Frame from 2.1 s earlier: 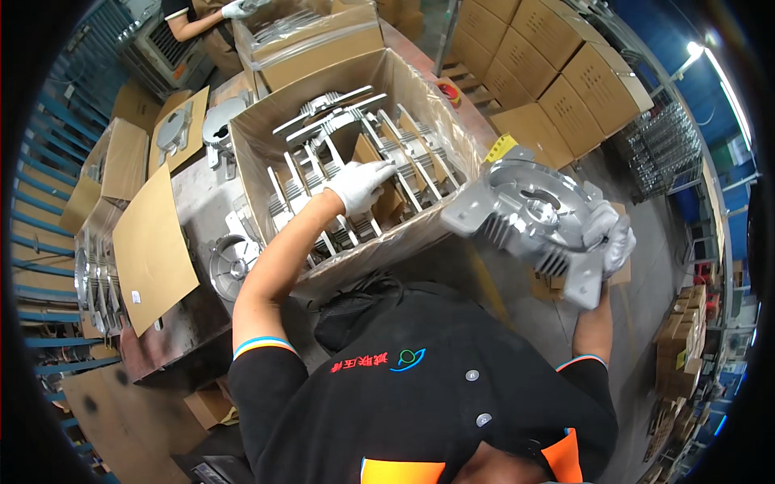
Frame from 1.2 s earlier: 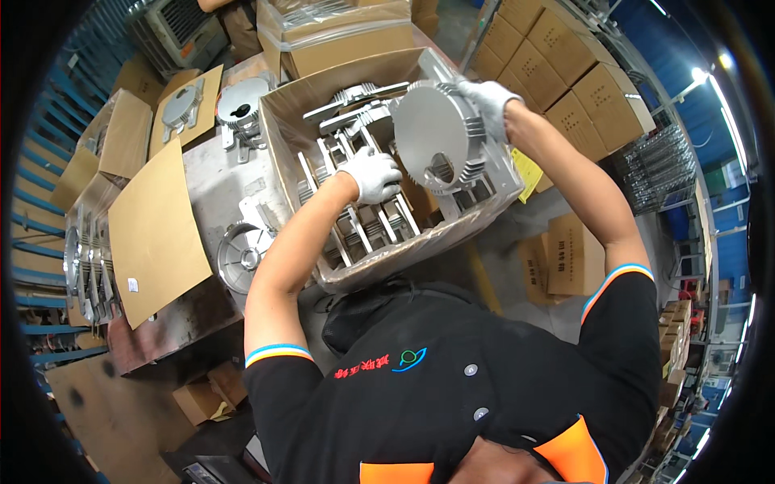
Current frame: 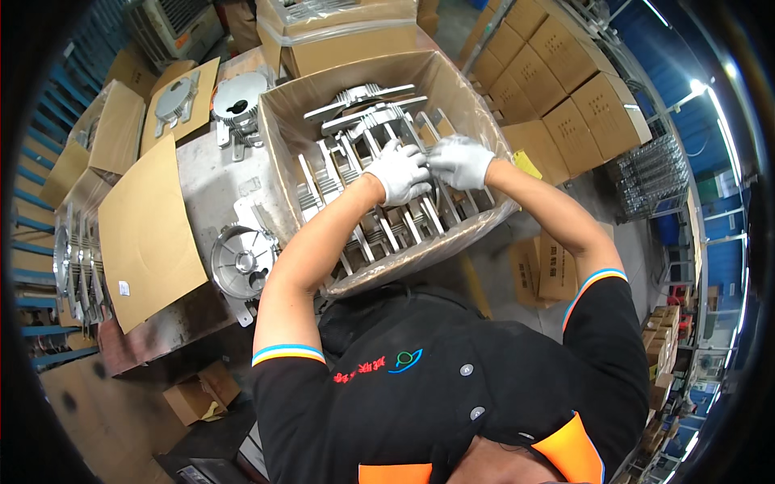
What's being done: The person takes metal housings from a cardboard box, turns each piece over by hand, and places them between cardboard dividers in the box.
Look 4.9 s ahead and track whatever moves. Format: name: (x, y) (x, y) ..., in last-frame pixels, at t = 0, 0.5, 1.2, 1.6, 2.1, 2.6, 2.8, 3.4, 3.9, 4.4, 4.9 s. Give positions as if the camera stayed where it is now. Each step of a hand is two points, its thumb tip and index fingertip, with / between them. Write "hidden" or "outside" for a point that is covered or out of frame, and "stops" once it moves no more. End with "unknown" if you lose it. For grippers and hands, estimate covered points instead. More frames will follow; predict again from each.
finned silver metal housing: (414, 200) (407, 194) (405, 178) stops
finned silver metal housing: (438, 184) (441, 159) (574, 221) (568, 232) (579, 243) (587, 246) (591, 237) (563, 255) stops
left hand: (424, 187)/(424, 174) (409, 185)/(420, 173) (406, 176)/(418, 164) (502, 188)/(498, 186) (536, 215)/(539, 226) (541, 212)/(544, 219) (524, 191)/(534, 199) (532, 165)/(546, 178) (542, 163)/(554, 178) (560, 163)/(572, 189) (616, 185)/(594, 205)
right hand: (439, 172)/(440, 167) (459, 181)/(466, 171) (635, 219)/(617, 200) (622, 238)/(606, 222) (622, 243)/(606, 229) (635, 247)/(618, 227) (629, 258)/(612, 235) (532, 301)/(548, 282) (520, 301)/(528, 278) (509, 310)/(508, 291) (495, 286)/(501, 263)

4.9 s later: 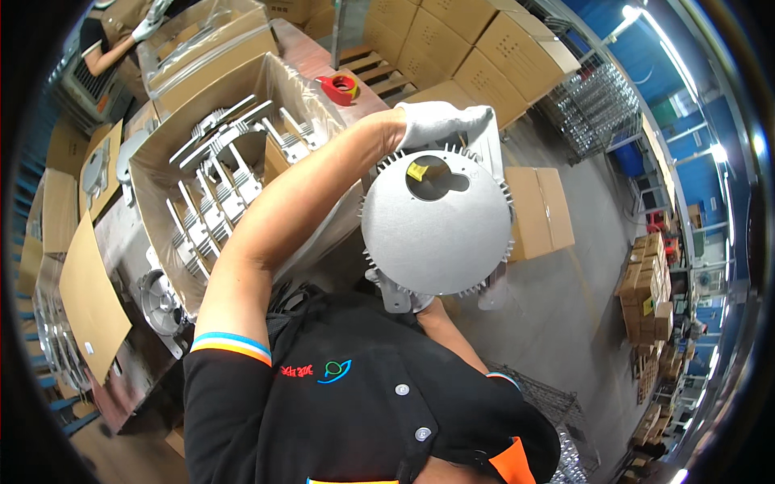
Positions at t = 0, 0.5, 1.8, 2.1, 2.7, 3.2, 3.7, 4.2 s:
finned silver metal housing: (437, 223) (437, 235) (443, 211) (442, 212) (428, 206) (445, 215) (451, 220) (460, 231)
left hand: (485, 116)/(469, 151) (490, 138)/(471, 170) (346, 123)/(403, 126) (330, 153)/(380, 140) (370, 145)/(410, 159) (368, 193)/(398, 197) (373, 196)/(401, 198) (373, 168)/(406, 186)
right hand: (378, 275)/(375, 249) (379, 271)/(386, 260) (479, 252)/(464, 226) (469, 234)/(455, 212) (478, 221)/(459, 206) (538, 246)/(506, 216) (538, 249)/(512, 215) (550, 234)/(526, 217)

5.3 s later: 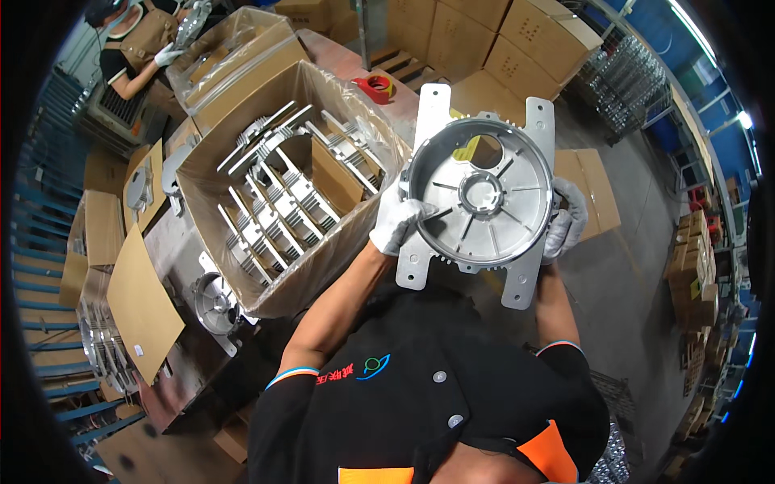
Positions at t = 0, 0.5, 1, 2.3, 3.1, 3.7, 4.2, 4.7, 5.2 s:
finned silver metal housing: (481, 194) (383, 218) (443, 161) (251, 101) (283, 152) (293, 178) (298, 176) (294, 180) (283, 187)
finned silver metal housing: (343, 150) (343, 150) (343, 150) (343, 150) (343, 150) (343, 150) (342, 160) (322, 145) (386, 49)
left hand: (428, 209)/(427, 160) (381, 220)/(386, 183) (347, 172)/(347, 163) (334, 183)/(327, 179) (319, 184)/(314, 173) (324, 173)/(321, 158) (338, 175)/(333, 169) (336, 172)/(332, 169) (324, 146)/(321, 134)
right hand: (561, 227)/(559, 199) (506, 241)/(493, 200) (556, 123)/(538, 123) (363, 38)/(344, 49) (325, 105)/(321, 121) (335, 147)/(337, 147) (341, 160)/(342, 155) (345, 157)/(349, 144) outside/(434, 6)

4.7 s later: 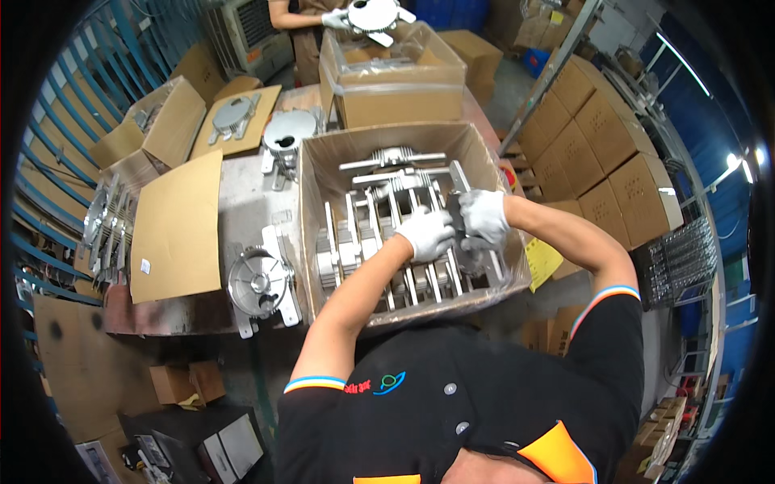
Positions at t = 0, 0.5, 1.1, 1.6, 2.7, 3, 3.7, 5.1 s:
finned silver metal housing: (470, 225) (577, 195) (545, 291) (536, 288) (543, 359) (530, 369) (558, 334) (589, 351)
left hand: (450, 245)/(447, 239) (460, 220)/(458, 205) (469, 217)/(498, 233) (450, 223)/(478, 230) (505, 307)/(516, 334) (503, 304)/(534, 350) (515, 270)/(535, 286) (539, 299)/(552, 296)
right hand: (474, 243)/(482, 233) (639, 186)/(619, 178) (610, 260)/(595, 254) (603, 265)/(588, 255) (577, 327)/(569, 310) (561, 333)/(550, 313) (594, 341)/(585, 327) (628, 373)/(615, 352)

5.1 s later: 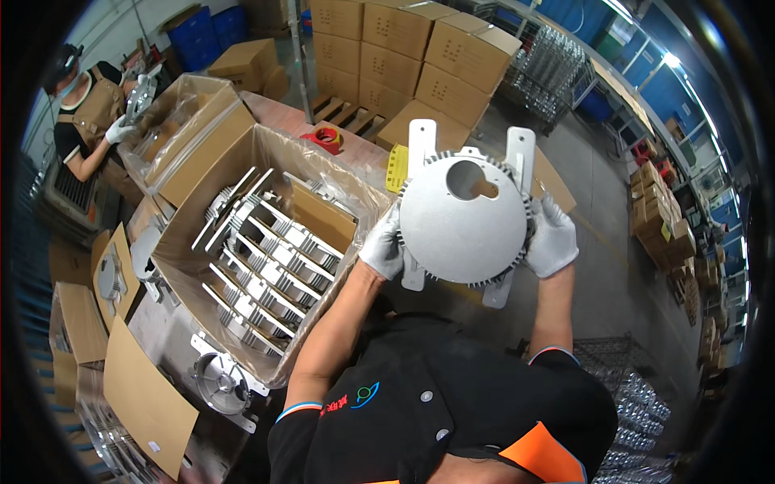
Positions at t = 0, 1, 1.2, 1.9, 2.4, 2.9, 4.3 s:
finned silver metal housing: (464, 219) (455, 217) (441, 210) (406, 144) (334, 134) (310, 185) (325, 224)
left hand: (404, 209)/(417, 196) (403, 208)/(405, 175) (389, 203)/(388, 168) (315, 211)/(315, 201) (320, 225)/(317, 218) (309, 230)/(306, 226) (325, 220)/(322, 214)
right hand: (549, 195)/(518, 190) (532, 241)/(521, 227) (530, 226)/(506, 204) (452, 78)/(430, 87) (377, 72)/(359, 85) (294, 147)/(293, 157) (326, 207)/(322, 206)

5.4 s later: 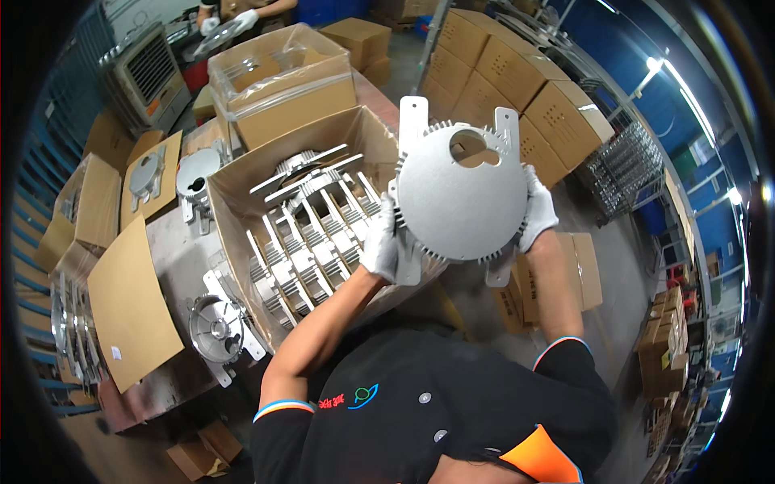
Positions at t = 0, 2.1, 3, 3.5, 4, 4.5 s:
finned silver metal housing: (461, 194) (551, 330) (593, 363) (579, 355) (578, 347) (570, 336)
left hand: (380, 195)/(417, 191) (507, 284)/(513, 281) (584, 329)/(579, 335) (572, 329)/(568, 331) (579, 332)/(567, 342) (577, 311)/(581, 329)
right hand: (529, 166)/(501, 163) (587, 340)/(585, 333) (605, 371)/(609, 360) (591, 358)/(586, 352) (567, 351)/(570, 340) (539, 365)/(553, 337)

